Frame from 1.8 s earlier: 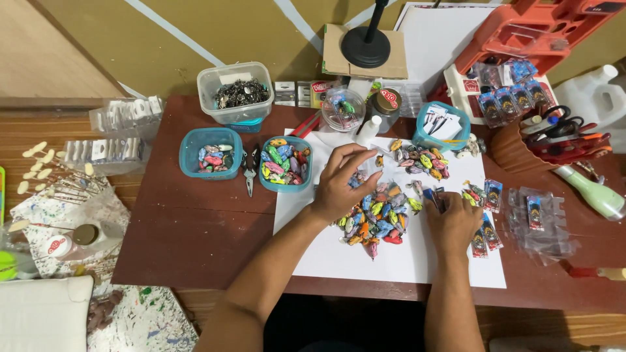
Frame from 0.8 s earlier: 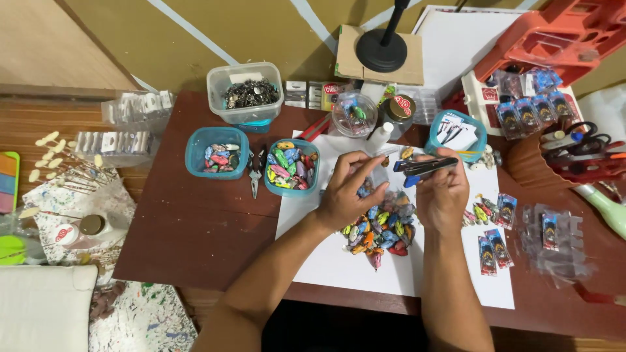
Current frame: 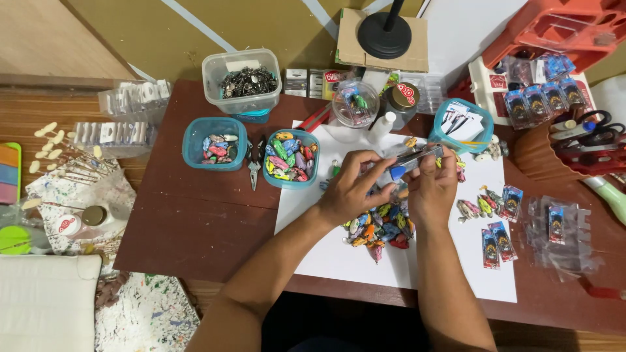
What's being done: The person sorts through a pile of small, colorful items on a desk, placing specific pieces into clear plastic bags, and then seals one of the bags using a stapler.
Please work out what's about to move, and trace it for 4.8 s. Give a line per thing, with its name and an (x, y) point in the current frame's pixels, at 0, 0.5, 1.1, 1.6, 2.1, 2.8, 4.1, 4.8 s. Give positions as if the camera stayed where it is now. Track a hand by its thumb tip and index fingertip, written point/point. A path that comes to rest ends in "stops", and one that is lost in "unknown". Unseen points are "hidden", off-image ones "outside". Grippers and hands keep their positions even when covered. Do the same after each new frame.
small metal stapler with blue tip: (414, 159) (410, 164) (409, 164) (411, 164) (411, 165) (417, 167) (410, 185) (410, 185)
clear plastic lure package with card: (385, 171) (382, 173) (382, 174) (383, 174) (383, 175) (385, 172) (372, 167) (371, 166)
left hand: (392, 182)/(394, 158) (391, 181)/(389, 153) (392, 181)/(391, 154) (395, 181)/(393, 153) (395, 180)/(394, 154) (394, 183)/(393, 158) (377, 158)/(358, 127) (364, 154)/(374, 136)
right hand: (433, 158)/(433, 147) (424, 162)/(418, 148) (426, 160)/(417, 151) (426, 162)/(419, 155) (428, 160)/(418, 153) (435, 159)/(426, 151) (393, 172)/(394, 167) (392, 173)/(394, 170)

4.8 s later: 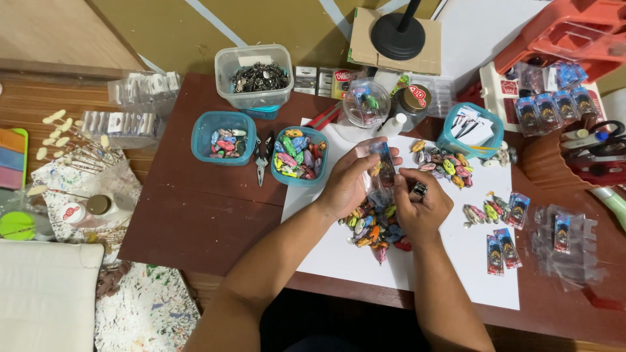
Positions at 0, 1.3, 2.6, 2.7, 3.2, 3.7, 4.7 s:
small metal stapler with blue tip: (419, 189) (415, 194) (430, 165) (436, 161) (436, 157) (422, 187) (420, 182)
clear plastic lure package with card: (379, 167) (380, 168) (364, 169) (364, 168) (369, 172) (368, 170) (377, 179)
left hand: (373, 155)/(384, 137) (379, 165)/(385, 140) (359, 171)/(368, 147) (358, 169)/(368, 144) (360, 171)/(370, 146) (361, 167)/(370, 144) (370, 183)/(379, 156)
right hand: (400, 176)/(403, 173) (392, 182)/(403, 175) (467, 164)/(449, 161) (470, 161)/(449, 165) (461, 163)/(432, 160) (434, 194)/(417, 185) (436, 189)/(416, 174)

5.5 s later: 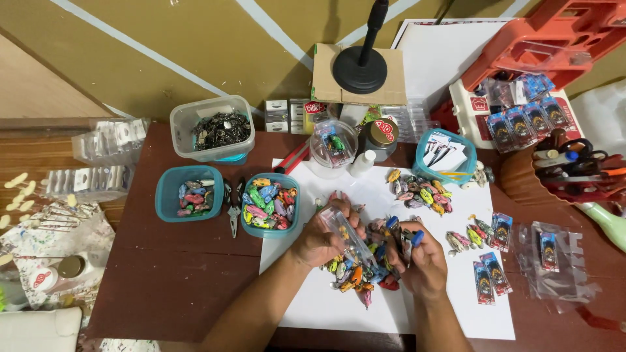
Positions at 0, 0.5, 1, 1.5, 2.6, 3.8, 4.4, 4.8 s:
small metal stapler with blue tip: (405, 241) (405, 243) (404, 245) (400, 260) (377, 270) (390, 261) (375, 266) (368, 265)
clear plastic lure package with card: (346, 236) (345, 238) (344, 240) (334, 242) (334, 236) (337, 238) (342, 247) (339, 245)
left hand: (336, 243)/(346, 211) (334, 245)/(345, 215) (333, 246)/(342, 213) (326, 243)/(333, 213) (329, 241)/(334, 209) (330, 246)/(334, 213) (341, 265)/(347, 233) (344, 267)/(349, 236)
right hand: (415, 248)/(392, 228) (417, 250)/(394, 229) (422, 252)/(395, 232) (414, 270)/(397, 258) (390, 275)/(372, 264) (407, 267)/(390, 264) (396, 264)/(383, 274) (390, 264)/(379, 272)

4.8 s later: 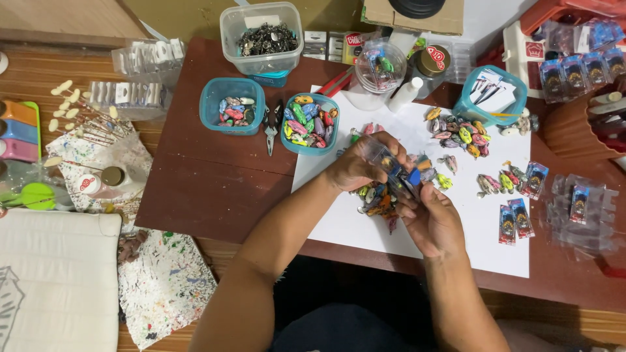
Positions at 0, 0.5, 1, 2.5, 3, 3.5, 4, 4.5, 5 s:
small metal stapler with blue tip: (408, 185) (408, 183) (406, 181) (490, 168) (483, 168) (481, 171) (476, 172) (472, 173) (464, 182)
clear plastic lure package with card: (382, 160) (384, 159) (383, 158) (395, 141) (397, 142) (406, 144) (410, 143) (411, 145) (404, 140)
left hand: (386, 181)/(393, 153) (390, 181)/(395, 152) (388, 175)/(392, 148) (393, 132)/(397, 108) (396, 140)/(400, 129) (413, 147)/(414, 137) (408, 148)/(411, 133) (407, 148)/(403, 123) (401, 138)/(389, 126)
right hand: (431, 183)/(417, 192) (433, 182)/(419, 190) (428, 177)/(415, 186) (477, 169)/(496, 157) (470, 169)/(479, 179) (463, 170)/(472, 179) (459, 171)/(467, 173) (458, 173)/(466, 172) (449, 167)/(454, 167)

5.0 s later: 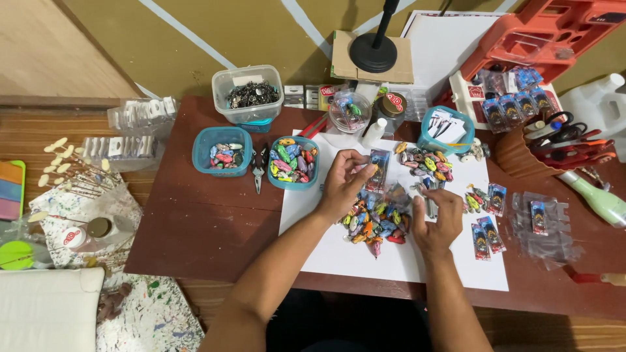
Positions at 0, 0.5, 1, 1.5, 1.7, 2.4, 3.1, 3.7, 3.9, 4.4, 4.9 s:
small metal stapler with blue tip: (428, 200) (449, 193) stops
clear plastic lure package with card: (377, 171) (371, 169) (381, 177) (383, 175) (384, 174) (383, 171) (386, 171) (389, 169) (383, 167) (382, 177) (378, 179)
left hand: (373, 169)/(362, 161) (366, 166)/(365, 152) (393, 214)/(379, 156) (390, 209)/(382, 161) (386, 207)/(383, 162) (384, 198)/(384, 163) (385, 198)/(386, 163) (386, 195)/(385, 159) (384, 193)/(380, 158) (381, 193)/(385, 168) (370, 177)/(378, 161)
right hand: (418, 193)/(423, 192) (367, 202)/(379, 189) (387, 197)/(396, 188) (402, 192)/(406, 190) (404, 191)/(406, 191) (403, 191)/(399, 196) (398, 193)/(410, 190) (397, 178)/(405, 176) (394, 173)/(399, 172) (390, 185)/(402, 183) (382, 194)/(385, 183)

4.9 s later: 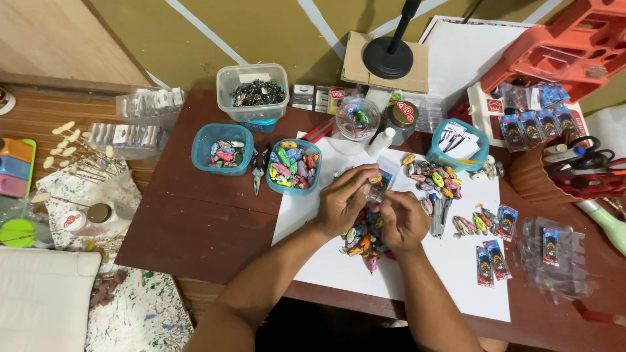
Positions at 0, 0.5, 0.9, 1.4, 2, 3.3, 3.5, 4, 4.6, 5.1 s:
left hand: (369, 185)/(379, 169) (379, 199)/(387, 181) (378, 195)/(386, 178) (383, 204)/(389, 187) (376, 190)/(380, 174) (383, 199)/(383, 176) (383, 197)/(383, 174) (383, 195)/(382, 170) (388, 204)/(389, 177) (387, 202)/(388, 175)
right hand: (382, 203)/(385, 191) (392, 191)/(403, 191) (390, 195)/(401, 190) (396, 192)/(403, 195) (379, 192)/(383, 185) (382, 191)/(392, 187) (381, 192)/(392, 189) (404, 192)/(398, 181) (394, 189)/(398, 183) (392, 187)/(397, 184)

